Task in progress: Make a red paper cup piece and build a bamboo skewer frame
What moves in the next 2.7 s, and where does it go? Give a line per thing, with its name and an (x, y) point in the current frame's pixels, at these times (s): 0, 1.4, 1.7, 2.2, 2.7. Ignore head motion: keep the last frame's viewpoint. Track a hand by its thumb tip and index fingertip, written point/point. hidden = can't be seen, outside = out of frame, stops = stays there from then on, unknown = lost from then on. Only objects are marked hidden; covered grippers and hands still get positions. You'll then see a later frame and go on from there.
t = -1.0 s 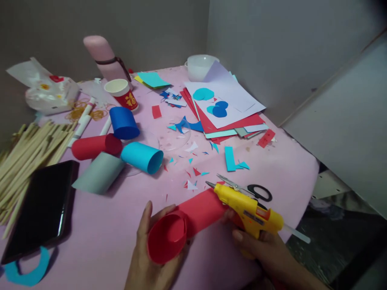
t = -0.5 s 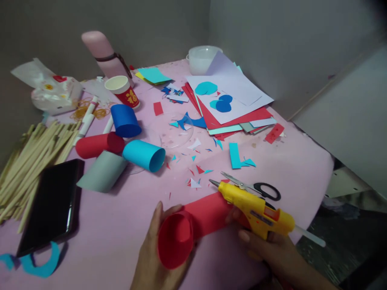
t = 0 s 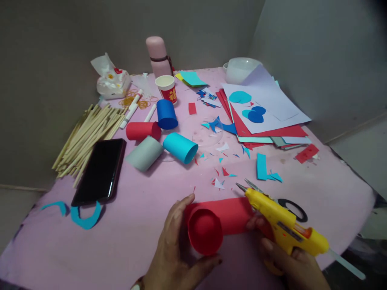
left hand: (211, 254)/(175, 213) (205, 251)/(206, 253) (202, 245)/(206, 248) (215, 272)/(192, 216) (211, 242)/(196, 203)

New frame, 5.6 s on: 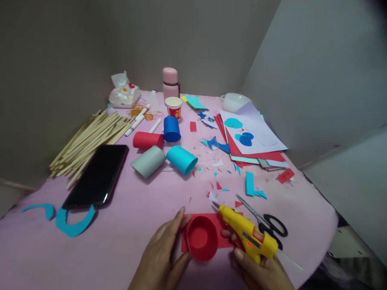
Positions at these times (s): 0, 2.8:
red paper ring: (202, 238) (196, 246)
left hand: (182, 246)/(182, 211) (202, 251)/(183, 209)

